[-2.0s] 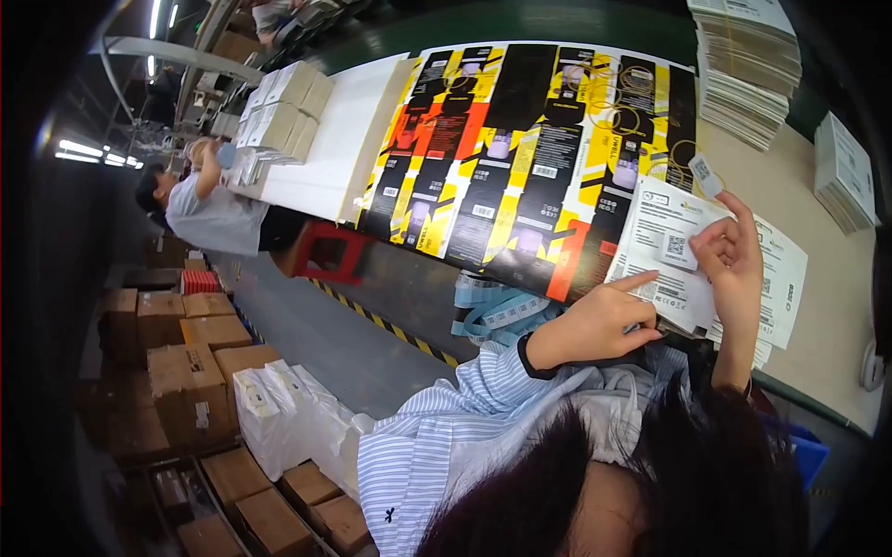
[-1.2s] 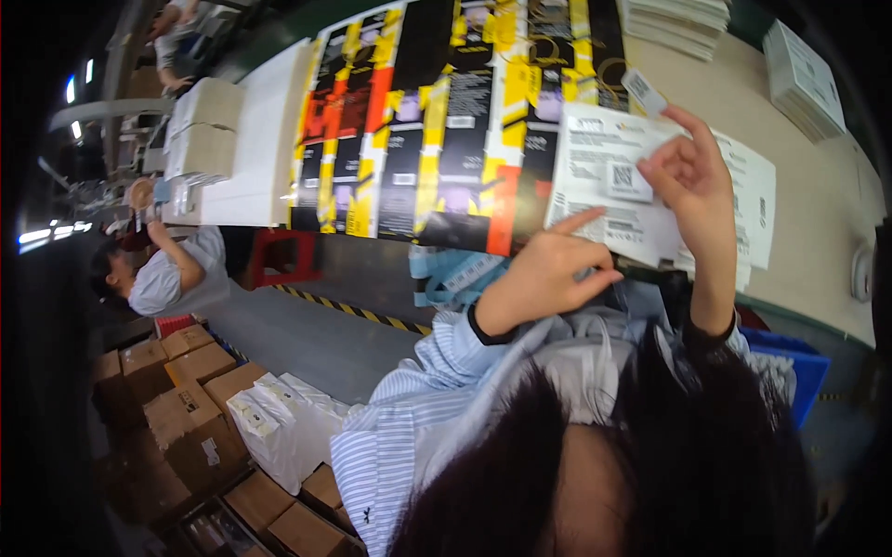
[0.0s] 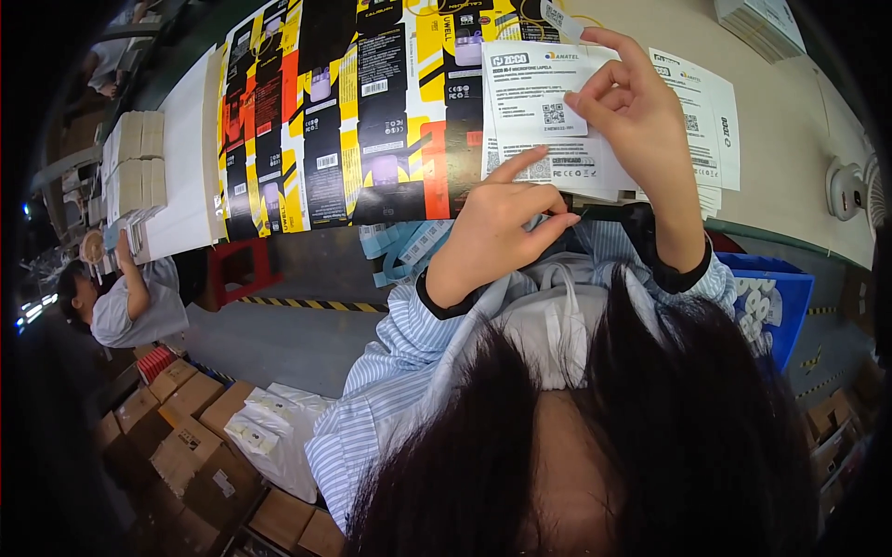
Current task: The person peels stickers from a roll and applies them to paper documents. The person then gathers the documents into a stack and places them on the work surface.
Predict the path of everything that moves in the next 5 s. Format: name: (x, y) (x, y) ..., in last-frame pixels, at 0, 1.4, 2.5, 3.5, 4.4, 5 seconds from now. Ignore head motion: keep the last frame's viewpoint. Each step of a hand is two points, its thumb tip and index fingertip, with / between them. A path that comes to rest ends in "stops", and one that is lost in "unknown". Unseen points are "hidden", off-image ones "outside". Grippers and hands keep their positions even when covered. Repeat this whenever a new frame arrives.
white printed sheet: (555, 118) (570, 114) (701, 133) (701, 133) hidden hidden
white printed sheet: hidden hidden (567, 122) (565, 124) (621, 119) (692, 119)
white printed sheet: hidden hidden hidden hidden (520, 110) (558, 110)
QR code sticker: (560, 19) (662, 32) (571, 113) (570, 122) (613, 122) (687, 117)
left hand: (569, 217)/(554, 218) (590, 229)/(572, 228) (579, 241)/(562, 240) (582, 241)/(565, 242) (617, 249)/(603, 247) (631, 230)/(623, 233)
right hand: (571, 102)/(578, 40) (629, 144)/(671, 63) (595, 111)/(599, 107) (584, 116)/(594, 117) (676, 113)/(689, 136) (785, 456)/(785, 422)

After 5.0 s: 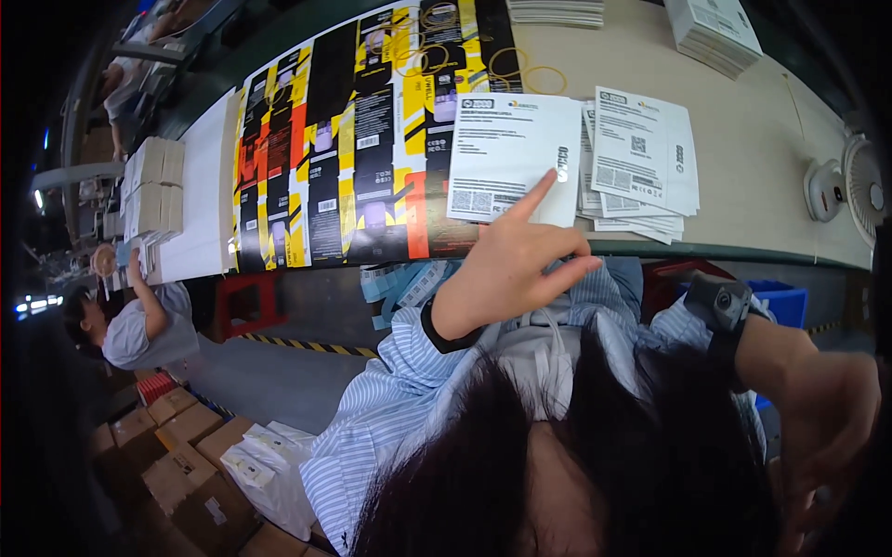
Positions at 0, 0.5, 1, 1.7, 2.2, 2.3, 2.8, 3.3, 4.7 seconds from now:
blue sticker backing strip: (410, 288) (410, 288) (410, 288) (536, 240) (525, 223) (525, 226) (529, 233) (522, 227) (520, 228)
QR code sticker: hidden hidden hidden hidden hidden hidden (508, 192) (498, 189) (495, 119)
QR code sticker: hidden hidden hidden hidden hidden hidden hidden (491, 236) (509, 189)
left hand: (585, 258)/(577, 261) (589, 263)/(578, 264) (582, 264)/(574, 264) (518, 217)/(512, 212) (505, 200)/(496, 181) (502, 199)/(495, 183) (499, 193)/(496, 189) (491, 193)/(484, 191) (489, 193)/(483, 190)
right hand: (745, 447)/(737, 409) (776, 504)/(776, 469) (794, 533)/(799, 504) (548, 234)/(543, 200) (522, 198)/(524, 180) (522, 196)/(524, 179) (520, 208)/(519, 193) (515, 194)/(519, 181) (516, 195)/(514, 126)

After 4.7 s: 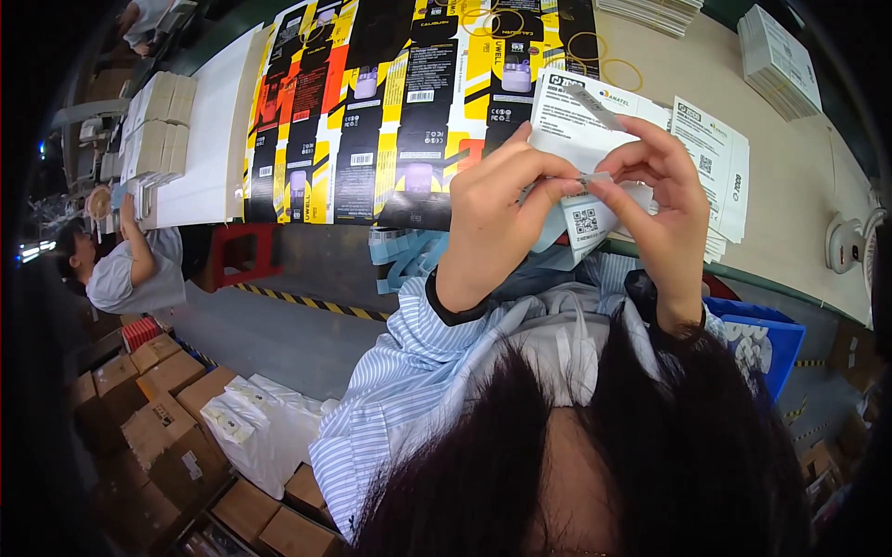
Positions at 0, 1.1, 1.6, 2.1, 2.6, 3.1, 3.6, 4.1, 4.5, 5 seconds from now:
blue sticker backing strip: (578, 219) (585, 220) (429, 251) stops
white printed sheet: (592, 135) (592, 135) (598, 158) (595, 156) (593, 159) (601, 162) (651, 168) (708, 163) stops
white printed sheet: hidden hidden hidden hidden hidden hidden (561, 147) (601, 157) (598, 163) (594, 162)
QR code sticker: (594, 106) (673, 77) (639, 80) (631, 90) (628, 93) (668, 109) (742, 131) (748, 159) (608, 165) (601, 165)
QR code sticker: (594, 181) (633, 141) (606, 151) (597, 165) (598, 165) (600, 161) (643, 168) (707, 160) stops
left hand: (569, 180)/(565, 176) (587, 210)/(567, 216) (606, 258)/(589, 256) (598, 266)/(579, 262) (597, 267)/(582, 259) (596, 271)/(578, 264) (630, 289)/(607, 282) (601, 272)/(576, 267) (602, 266)/(578, 259) (600, 262)/(578, 254)
right hand: (598, 188)/(613, 119) (661, 142)/(687, 95) (627, 149)/(652, 96) (616, 162)/(644, 107) (615, 163)/(643, 110) (661, 156)/(684, 116) (713, 198)/(749, 151) (756, 186)/(771, 170) (625, 155)/(628, 154) (618, 157)/(623, 157)

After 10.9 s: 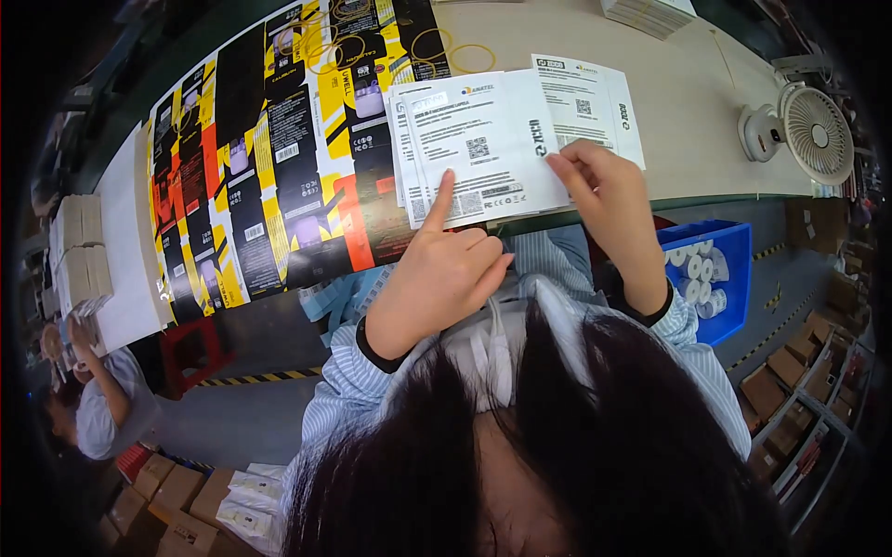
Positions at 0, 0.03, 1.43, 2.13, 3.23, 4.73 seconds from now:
blue sticker backing strip: (348, 298) (348, 298) (496, 237) (489, 259) (488, 266) (476, 226)
white printed sheet: (485, 150) (491, 148) (583, 115) (583, 115) (583, 115) hidden
white printed sheet: hidden hidden (482, 143) (483, 153) (487, 151) (601, 116)
QR code sticker: (478, 149) (484, 148) (592, 140) hidden hidden hidden
QR code sticker: hidden hidden (490, 199) (494, 152) (489, 152) (598, 115)
QR code sticker: hidden hidden (490, 246) (487, 257) (487, 265) (477, 207)
left hand: (497, 254)/(478, 265) (501, 254)/(482, 266) (478, 215)/(464, 177) (497, 218)/(484, 220) (496, 231)/(481, 229) (469, 190)/(472, 155)
right hand: (552, 165)/(561, 169) (559, 161)/(567, 167) (517, 204)/(519, 185) (509, 142)/(514, 141) (510, 138)/(559, 125) (510, 227)/(507, 208)

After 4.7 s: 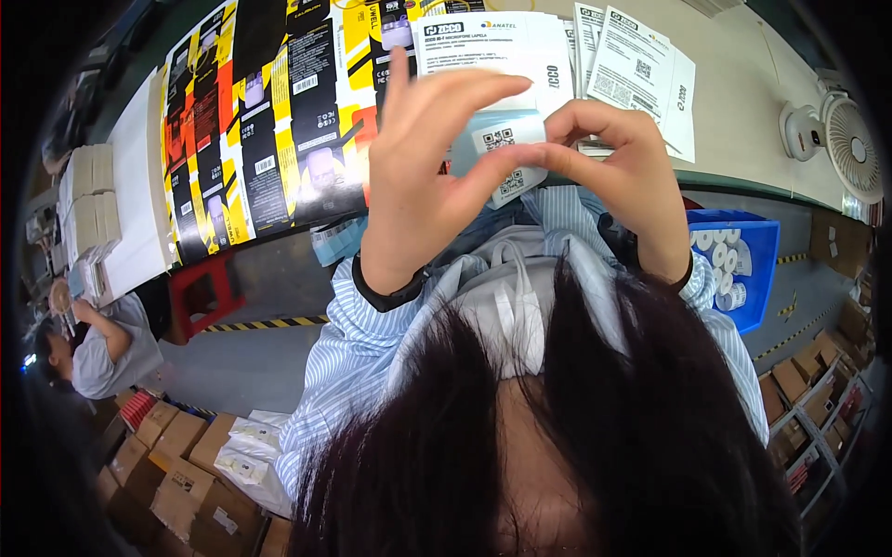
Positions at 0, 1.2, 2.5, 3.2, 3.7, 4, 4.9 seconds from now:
blue sticker backing strip: (502, 164) (494, 156) (482, 174) (340, 223) stops
white printed sheet: (496, 67) (496, 67) (490, 96) (528, 96) (647, 91) stops
QR code sticker: (505, 141) (511, 38) (498, 37) (651, 1) (776, 59) (569, 68) (514, 98)
QR code sticker: (510, 182) (515, 122) (503, 100) (524, 102) (644, 87) stops
left hand: (497, 120)/(503, 81) (498, 126)/(475, 126) (509, 183)/(478, 182) (540, 212)/(501, 209) (544, 209)/(501, 207) (535, 191)/(491, 191) (533, 197)/(492, 190)
right hand: (539, 168)/(538, 148) (528, 118)/(547, 47) (512, 90)/(530, 34) (595, 92)/(656, 28) (718, 90)/(764, 69) (597, 69)/(602, 63) (528, 94)/(544, 95)

